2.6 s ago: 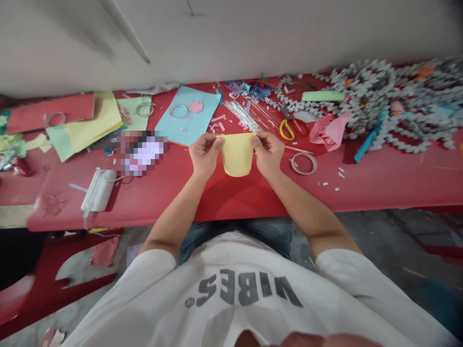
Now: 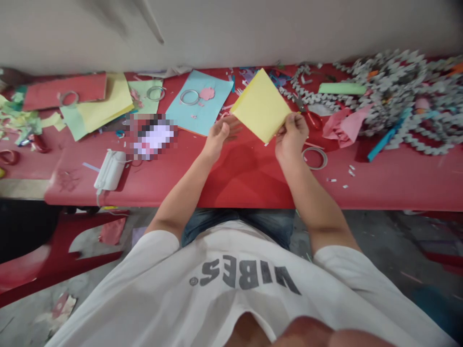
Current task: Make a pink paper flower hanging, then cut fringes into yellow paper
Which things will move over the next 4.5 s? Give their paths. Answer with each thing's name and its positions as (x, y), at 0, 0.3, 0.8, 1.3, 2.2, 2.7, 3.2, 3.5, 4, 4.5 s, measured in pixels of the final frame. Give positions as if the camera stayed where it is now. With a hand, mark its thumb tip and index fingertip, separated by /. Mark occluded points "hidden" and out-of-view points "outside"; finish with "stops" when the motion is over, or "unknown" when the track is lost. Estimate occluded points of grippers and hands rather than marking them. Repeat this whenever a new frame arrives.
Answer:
folded yellow paper: (261, 106) (236, 116) (250, 134) (250, 138) (252, 103) (260, 108) (255, 112) (251, 112) (242, 123) (247, 117)
left hand: (226, 122)/(236, 120) (228, 124)/(229, 118) (240, 131)/(243, 132) (242, 132)/(242, 135) (235, 124)/(232, 124) (247, 132)/(241, 138) (249, 139)/(245, 142) (244, 139)/(239, 143) (227, 125)/(226, 131) (230, 124)/(228, 132)
right hand: (296, 110)/(288, 120) (252, 133)/(256, 138) (255, 132)/(256, 131) (267, 124)/(263, 134) (251, 132)/(256, 138) (246, 138)/(248, 136) (257, 127)/(256, 140) (271, 118)/(270, 129) (259, 126)/(263, 136) unknown

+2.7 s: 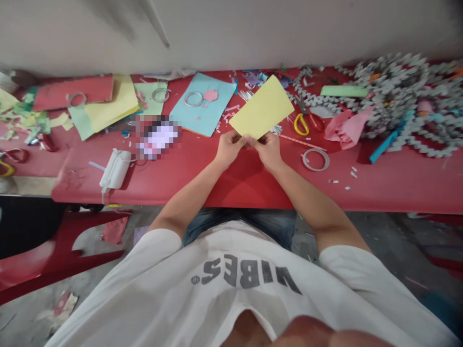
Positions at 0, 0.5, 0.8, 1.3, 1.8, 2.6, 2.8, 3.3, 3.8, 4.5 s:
folded yellow paper: (262, 109) (258, 113) (253, 113) (244, 124) (249, 118) (241, 107) (232, 117) (237, 128) (239, 117) (240, 123)
left hand: (249, 133)/(243, 139) (251, 139)/(247, 142) (246, 139)/(241, 143) (230, 125)/(228, 131) (232, 125)/(231, 133) (222, 121)/(221, 126) (230, 129)/(227, 128) (233, 132)/(232, 128) (234, 130)/(227, 123) (221, 120)/(221, 125)
right hand: (248, 138)/(250, 137) (259, 128)/(258, 140) (273, 119)/(271, 130) (261, 127)/(265, 137) unknown

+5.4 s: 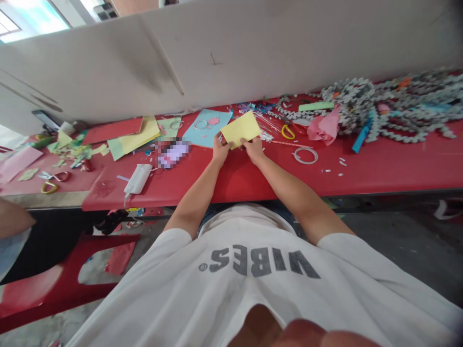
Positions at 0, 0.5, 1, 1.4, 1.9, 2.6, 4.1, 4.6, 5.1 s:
folded yellow paper: (241, 129) (239, 127) (230, 123) (241, 132) (240, 144) (237, 131) (210, 122) stops
scissors with yellow and red handles: (288, 126) (288, 126) (288, 126) (288, 126) hidden hidden (257, 126) (230, 149) (230, 149)
left hand: (234, 143)/(223, 133) (238, 142)/(228, 135) (230, 139)/(222, 134) (228, 134)/(225, 134) (236, 144)/(232, 143) (229, 134)/(228, 139) (218, 135)/(217, 139) (210, 134)/(218, 138) (213, 134)/(220, 138)

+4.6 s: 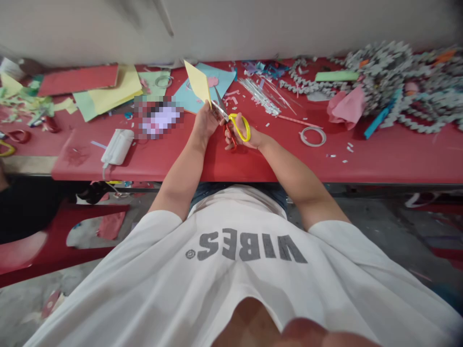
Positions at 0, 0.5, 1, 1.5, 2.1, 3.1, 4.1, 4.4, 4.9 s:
folded yellow paper: (198, 82) (201, 81) (212, 80) (217, 80) (213, 79) (213, 77) stops
scissors with yellow and red handles: (229, 119) (230, 119) (241, 111) (241, 115) (240, 115) (240, 118) stops
left hand: (205, 97)/(214, 104) (208, 97)/(216, 103) (216, 98)/(221, 102) (219, 100)/(224, 105) (216, 96)/(221, 104) (214, 93)/(219, 109) (215, 93)/(218, 106) stops
right hand: (234, 111)/(224, 125) (231, 114)/(224, 125) (245, 110)/(231, 115) (229, 117)/(234, 118) (228, 111)/(233, 120) (239, 111)/(230, 121) (242, 107)/(231, 120) (240, 110)/(230, 121) (243, 107)/(230, 121)

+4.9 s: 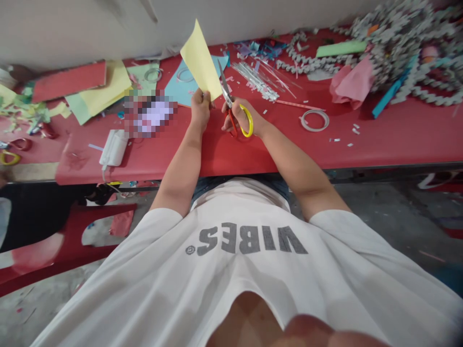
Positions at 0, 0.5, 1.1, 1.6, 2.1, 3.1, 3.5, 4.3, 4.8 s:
folded yellow paper: (200, 62) (208, 65) (207, 64) (211, 67) (209, 66) (211, 65) (212, 67) (210, 65) (206, 71)
left hand: (205, 82)/(210, 96) (214, 89)/(216, 99) (213, 87)/(215, 99) (218, 88)/(216, 99) (214, 91)/(216, 97) (214, 88)/(215, 98) (216, 88)/(215, 97) (209, 91)/(217, 97) unknown
right hand: (235, 95)/(223, 112) (230, 95)/(223, 109) (229, 94)/(225, 111) (235, 90)/(228, 110) (231, 94)/(225, 112) (232, 93)/(232, 102) (234, 93)/(233, 96) (231, 92)/(222, 96) (230, 94)/(225, 102)

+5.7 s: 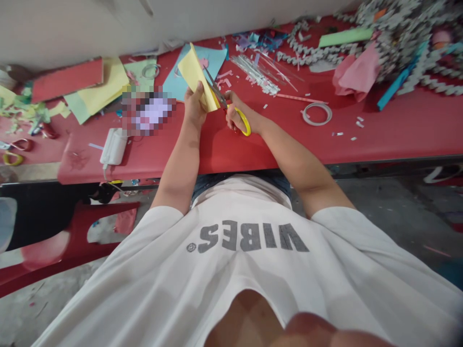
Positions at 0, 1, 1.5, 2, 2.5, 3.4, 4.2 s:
folded yellow paper: (197, 77) (204, 79) (203, 79) (208, 83) (210, 85) (221, 96) (223, 99)
scissors with yellow and red handles: (226, 103) (228, 101) (226, 100) (231, 100) (231, 98) (250, 80) (257, 74)
left hand: (190, 71)/(203, 93) (211, 86)/(209, 84) (207, 78)/(209, 84) (214, 87)/(212, 85) (216, 92)/(215, 91) (210, 86)/(215, 87) (207, 80)/(211, 93)
right hand: (224, 106)/(220, 104) (224, 101)/(223, 101) (221, 103)/(225, 104) (225, 101)/(224, 101) (226, 98)/(227, 102) (232, 85)/(243, 89) (239, 81)/(251, 70)

